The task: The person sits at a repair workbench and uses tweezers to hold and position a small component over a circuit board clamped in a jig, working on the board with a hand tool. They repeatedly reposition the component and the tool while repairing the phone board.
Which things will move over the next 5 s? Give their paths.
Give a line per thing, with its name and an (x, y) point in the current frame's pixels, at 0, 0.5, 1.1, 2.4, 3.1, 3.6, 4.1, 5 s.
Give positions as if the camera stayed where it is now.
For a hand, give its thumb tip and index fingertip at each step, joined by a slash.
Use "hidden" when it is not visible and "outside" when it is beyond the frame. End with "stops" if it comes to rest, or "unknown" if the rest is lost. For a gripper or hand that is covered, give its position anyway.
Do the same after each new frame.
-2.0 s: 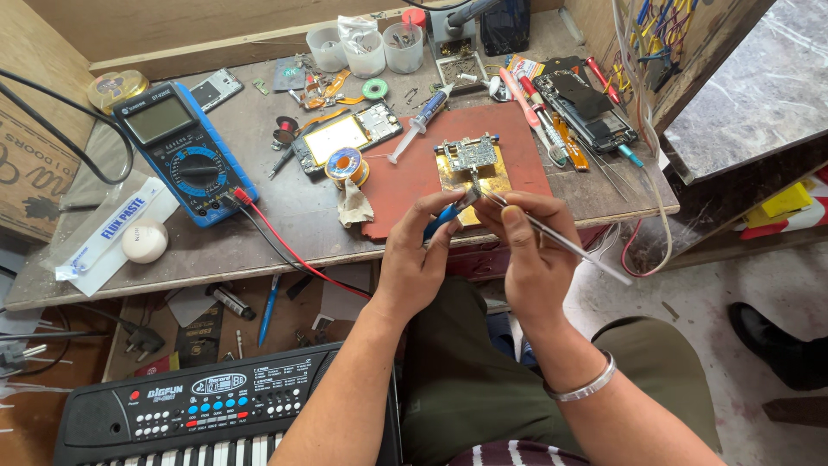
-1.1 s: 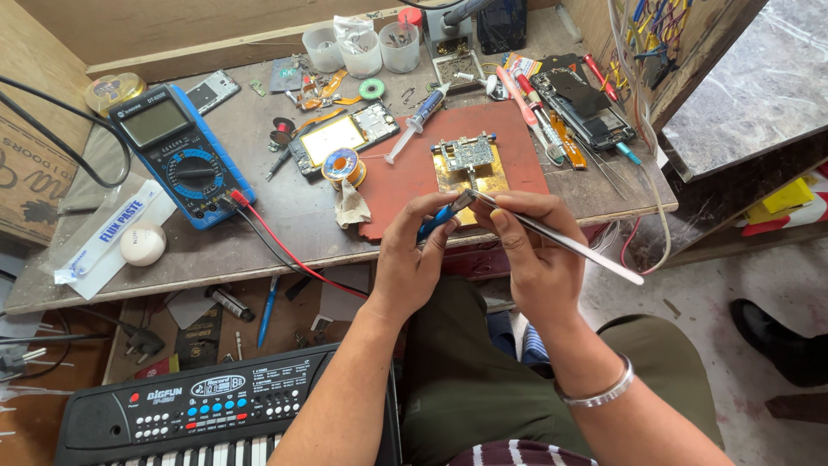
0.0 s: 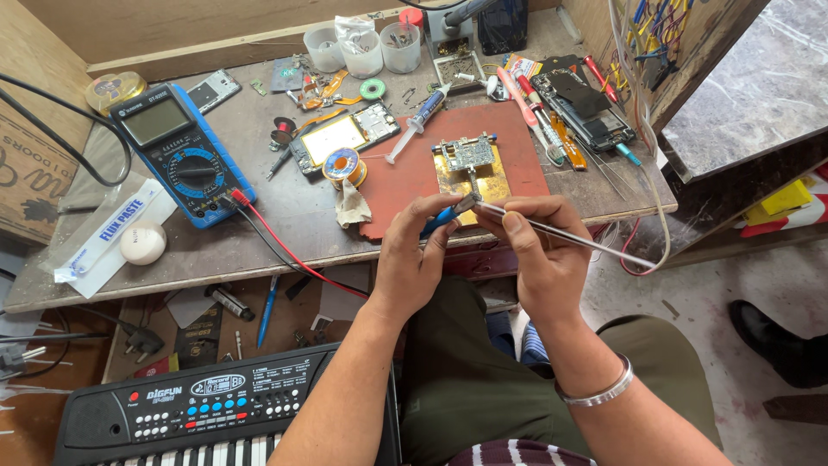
long silver tweezers: (565, 234) (567, 230) (572, 210) (561, 221) (580, 218) (560, 226) (559, 243) (557, 231)
right hand: (513, 215)/(514, 207) (515, 210)/(517, 203) (534, 196)/(526, 194) (516, 207)/(515, 199) (534, 199)/(538, 187) (506, 212)/(511, 205) (508, 216)/(514, 208) (508, 208)/(511, 195)

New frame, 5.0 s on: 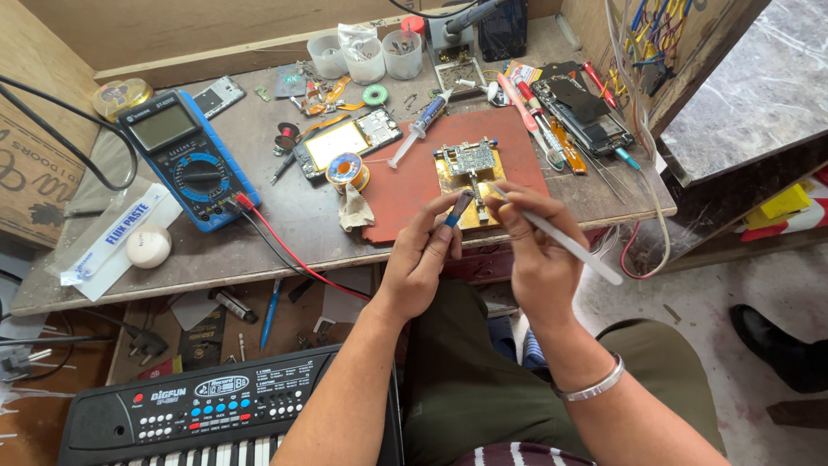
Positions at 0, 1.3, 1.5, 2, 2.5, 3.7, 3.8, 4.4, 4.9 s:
blue-handled small brush: (450, 221) (408, 187) (407, 184) (411, 186) (409, 197) (387, 210) (390, 211) (401, 205) (274, 194)
long silver tweezers: (556, 234) (620, 280) (643, 282) (615, 263) (592, 248) (580, 137) (572, 125) (517, 141) (513, 141)
left hand: (445, 232)/(459, 194) (390, 181)/(383, 171) (392, 180)/(383, 171) (398, 186)/(381, 175) (398, 199)/(383, 174) (379, 206)/(342, 169) (383, 207)/(347, 169) (402, 203)/(368, 160) (281, 199)/(239, 184)
right hand: (509, 213)/(511, 200) (576, 239)/(559, 228) (594, 243)/(581, 231) (573, 231)/(572, 215) (560, 235)/(556, 215) (576, 140)/(560, 163) (562, 142)/(551, 157) (524, 166)/(533, 136) (548, 165)/(556, 149)

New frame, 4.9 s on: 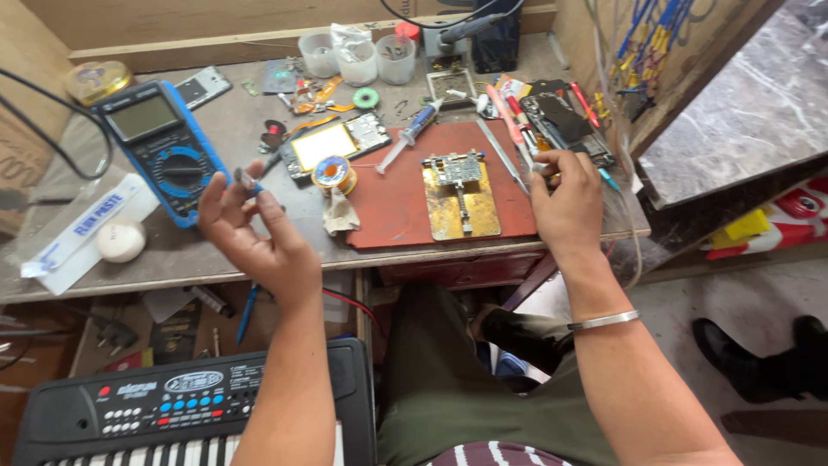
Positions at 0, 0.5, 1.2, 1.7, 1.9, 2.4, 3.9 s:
blue-handled small brush: (259, 192) (274, 184) (275, 180) (275, 172) (259, 166) (265, 183) (275, 198)
pink toothbrush: (512, 131) (512, 131) (519, 132) (547, 120) (535, 123) (523, 137) (554, 144)
left hand: (265, 197)/(223, 180) (286, 196)/(250, 173) (286, 189)/(260, 172) (286, 184)/(257, 171) (276, 184)/(244, 171) (288, 191)/(258, 170) (236, 185)/(223, 170)
right hand: (532, 177)/(541, 163) (527, 178)/(538, 160) (537, 169)/(544, 165) (584, 157)/(593, 160) (577, 157)/(589, 160) (567, 158)/(576, 162) (604, 148)/(600, 145)

